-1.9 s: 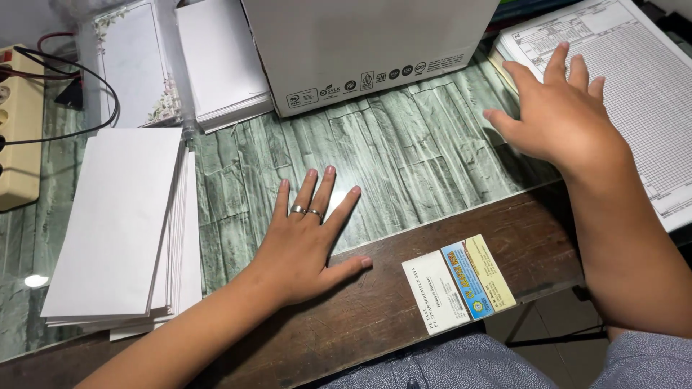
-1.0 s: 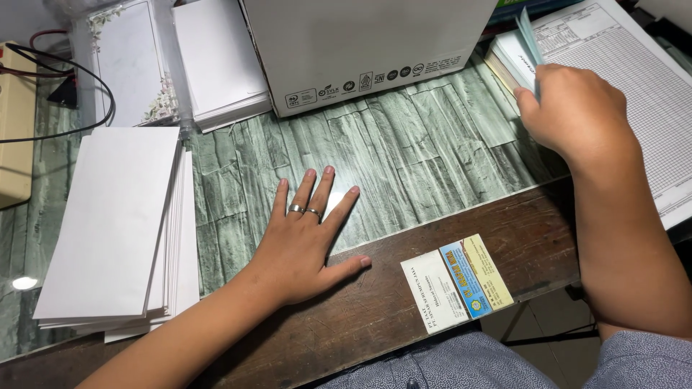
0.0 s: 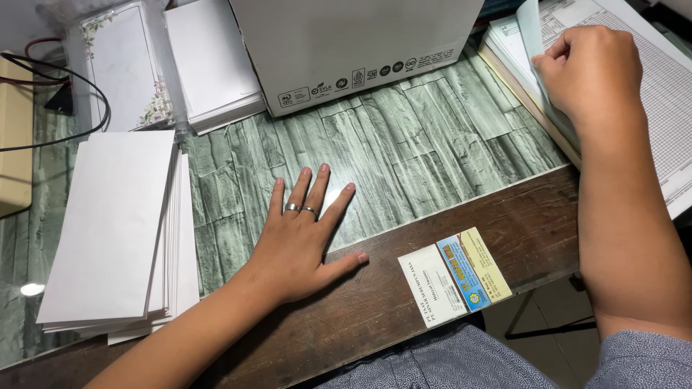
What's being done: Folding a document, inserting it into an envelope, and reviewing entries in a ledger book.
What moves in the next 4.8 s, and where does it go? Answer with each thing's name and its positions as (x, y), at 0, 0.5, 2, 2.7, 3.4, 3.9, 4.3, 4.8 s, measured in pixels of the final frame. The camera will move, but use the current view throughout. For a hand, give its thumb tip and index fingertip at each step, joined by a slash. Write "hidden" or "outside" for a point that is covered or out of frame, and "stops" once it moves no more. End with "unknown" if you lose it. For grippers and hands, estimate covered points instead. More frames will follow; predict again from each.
white printed form sheet: (647, 99) (649, 101) (468, 143) (376, 132) (380, 154) (398, 170) (379, 201) (381, 208)
pale green ledger sheet: (532, 38) (536, 39) hidden (607, 96) stops
left hand: (368, 257)/(354, 183) (368, 258)/(355, 184) (371, 270)/(322, 152) (308, 202)/(316, 189) (330, 211)/(296, 163) (377, 287)/(384, 218) (374, 275)/(361, 230) (374, 302)/(378, 214)
right hand: (538, 60)/(551, 70) (542, 54)/(558, 66) (637, 14)/(622, 44) (479, 41)/(474, 63) (467, 58)/(478, 55) (453, 72)/(472, 23) (439, 104)/(430, 76) (428, 100)/(433, 89)

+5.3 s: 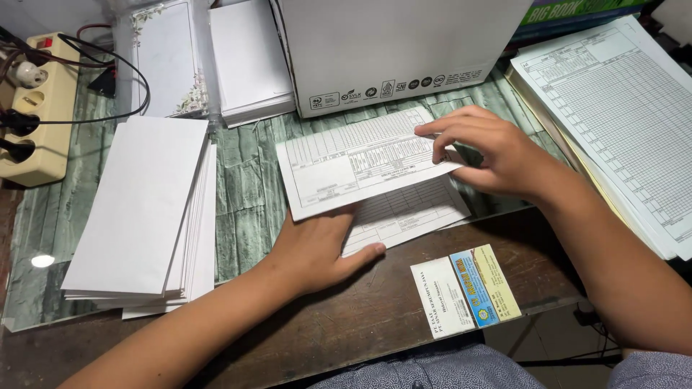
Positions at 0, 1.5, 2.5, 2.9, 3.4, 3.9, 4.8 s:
white printed form sheet: (373, 173) (368, 152) stops
left hand: (372, 250)/(351, 215) (382, 248)/(361, 227) (368, 226)/(375, 208) (372, 223)/(377, 214) (372, 226)/(374, 216) (372, 228)/(371, 213) (377, 230)/(370, 221)
right hand: (447, 165)/(438, 159) (437, 188)/(435, 187) (443, 193)/(438, 191) (442, 194)/(437, 192) (443, 196)/(438, 194) (446, 197)/(442, 197) (449, 191)/(446, 190)

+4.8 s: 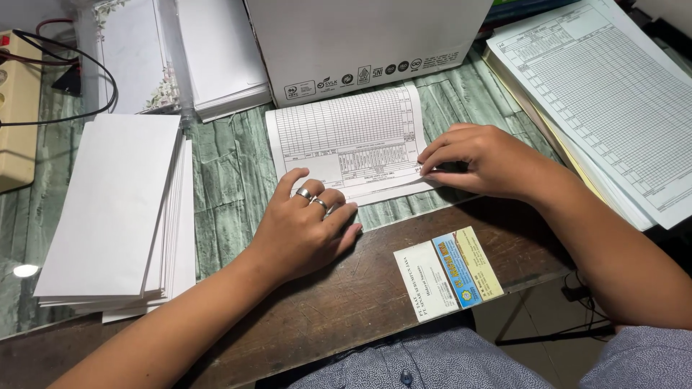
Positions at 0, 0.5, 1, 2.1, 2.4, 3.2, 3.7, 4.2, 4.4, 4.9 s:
left hand: (358, 217)/(350, 209) (359, 220)/(356, 206) (351, 212)/(354, 199) (350, 213)/(356, 192) (348, 212)/(352, 192) stops
right hand: (429, 174)/(426, 174) (441, 181)/(432, 183) (440, 183)/(432, 183) (454, 184)/(440, 186) (449, 179)/(434, 182) (439, 186)/(426, 180) stops

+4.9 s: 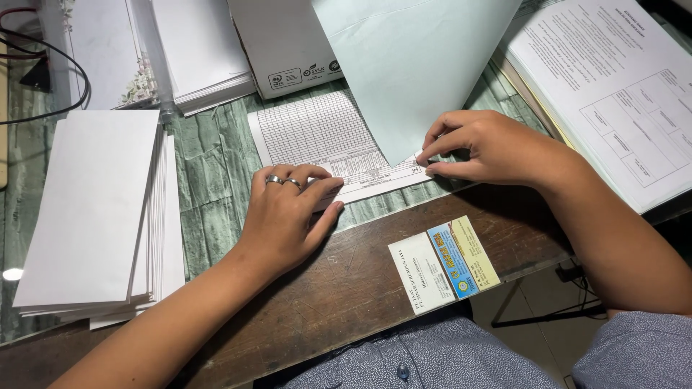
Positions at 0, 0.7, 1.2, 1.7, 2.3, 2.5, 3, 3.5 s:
pale green ledger sheet: (422, 59) (426, 32) (476, 46) (530, 85) (574, 79) (554, 83) stops
right hand: (432, 172)/(421, 165) (391, 112)/(333, 116) (412, 104)/(405, 93) (520, 151)/(508, 77) (617, 50)/(614, 56) (669, 2)/(610, 70) (568, 75)/(604, 17) (504, 176)/(531, 91)

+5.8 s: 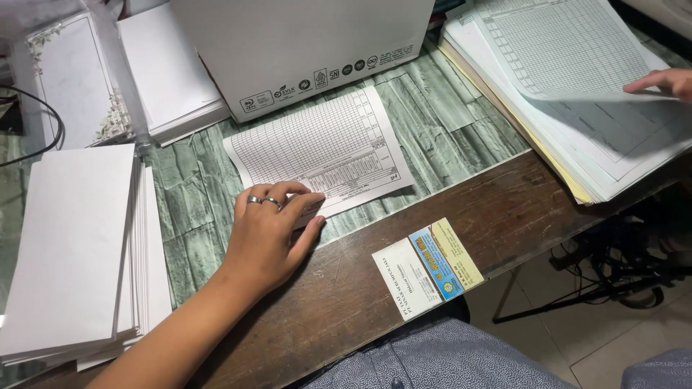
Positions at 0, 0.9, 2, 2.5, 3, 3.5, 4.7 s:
white printed form sheet: (318, 151) (320, 153) (308, 151) (308, 162) (305, 164) (302, 164) (290, 166)
pale green ledger sheet: hidden (581, 76) (557, 66) stops
left hand: (318, 221)/(319, 198) (323, 221)/(322, 197) (317, 220)/(323, 195) (314, 223)/(314, 194) (305, 215)/(308, 195) (310, 219)/(307, 193) (310, 220)/(312, 217)

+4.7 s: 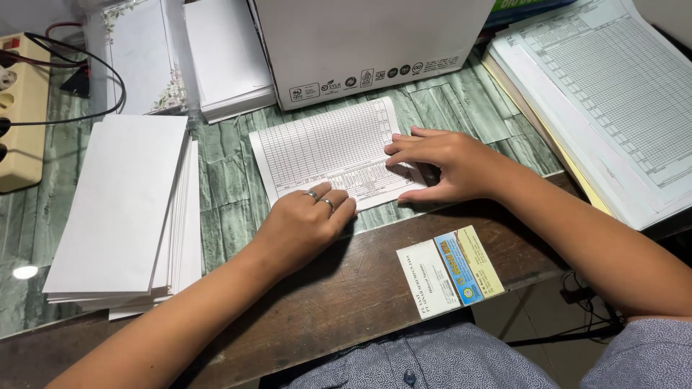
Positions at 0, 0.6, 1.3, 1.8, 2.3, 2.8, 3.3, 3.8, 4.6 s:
white printed form sheet: (333, 155) (335, 153) (334, 153) (336, 150) (339, 146) (346, 137) (354, 138) (379, 145) (377, 177)
left hand: (344, 209)/(345, 207) (351, 207)/(343, 207) (351, 203)/(334, 214) (350, 208)/(340, 208) (358, 205)/(343, 202) (334, 187)/(340, 183) (333, 187)/(335, 183) (292, 149)/(293, 146) (294, 150)/(300, 153)
right hand: (397, 201)/(386, 166) (402, 159)/(399, 112) (412, 135)/(412, 75) (428, 121)/(405, 110) (414, 153)/(407, 110) (435, 163)/(399, 145) (416, 172)/(405, 168) (440, 98)/(431, 98) (434, 113)/(427, 111)

